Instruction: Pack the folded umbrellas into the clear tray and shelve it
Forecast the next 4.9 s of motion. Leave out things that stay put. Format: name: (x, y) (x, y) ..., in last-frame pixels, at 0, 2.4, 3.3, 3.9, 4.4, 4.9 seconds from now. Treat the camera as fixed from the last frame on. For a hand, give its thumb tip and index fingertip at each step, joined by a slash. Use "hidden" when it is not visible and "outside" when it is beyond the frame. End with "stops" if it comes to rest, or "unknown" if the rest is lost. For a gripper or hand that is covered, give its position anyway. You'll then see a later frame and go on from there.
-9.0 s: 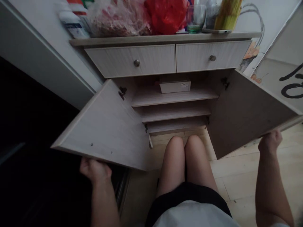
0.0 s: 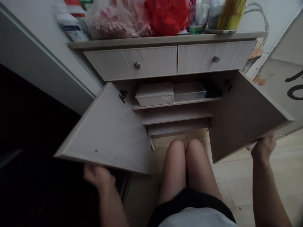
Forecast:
left-hinged wooden cabinet door: (108, 134) (94, 133) (94, 133) (94, 133) (123, 129) (150, 109)
right-hinged wooden cabinet door: hidden (252, 115) (252, 115) (252, 115) (232, 113) (209, 104)
white plastic storage box: (154, 94) (154, 94) (147, 93) (147, 94) (147, 94) hidden
left hand: (94, 158)/(94, 148) (148, 120)/(141, 111) (156, 97)/(152, 90) unknown

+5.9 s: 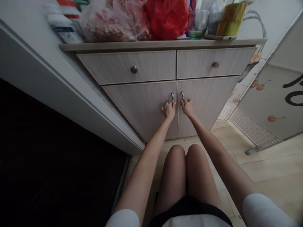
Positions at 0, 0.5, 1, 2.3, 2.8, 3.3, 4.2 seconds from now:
left hand: (174, 103)/(174, 105) (174, 102)/(174, 105) (171, 110)/(171, 109) unknown

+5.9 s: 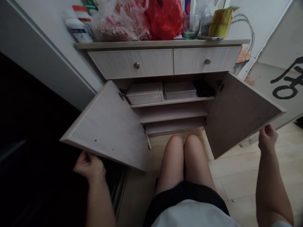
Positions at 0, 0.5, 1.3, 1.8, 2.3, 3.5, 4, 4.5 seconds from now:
left-hinged wooden cabinet door: (110, 126) (99, 129) (99, 127) stops
right-hinged wooden cabinet door: (239, 115) (244, 113) stops
clear plastic tray: (180, 90) (180, 90) (180, 90) (180, 90) (180, 90) (183, 131) stops
left hand: (94, 149)/(94, 148) (72, 158)/(76, 146) (160, 93)/(160, 95) (167, 92)/(165, 91) (167, 93)/(166, 94) (162, 141)/(162, 146) (163, 135)/(165, 136) (163, 134)/(165, 136)
right hand: (257, 123)/(260, 126) (270, 122)/(271, 124) (205, 90)/(205, 92) (195, 88)/(199, 88) unknown

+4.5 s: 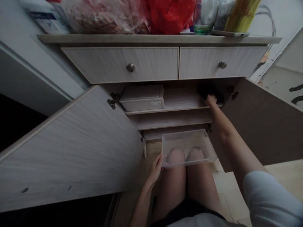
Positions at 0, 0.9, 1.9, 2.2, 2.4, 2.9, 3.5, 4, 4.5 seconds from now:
dark patterned folded umbrella: (205, 93) (202, 96) (185, 145) (183, 143) (183, 142) (183, 141) (186, 140) stops
right hand: (205, 100)/(208, 97) (206, 102)/(209, 98) (199, 145)/(194, 141) (198, 144)/(193, 139) (197, 143)/(194, 138) (195, 143)/(194, 138) (211, 98)/(214, 97) (209, 99)/(212, 97) (209, 100)/(213, 98)

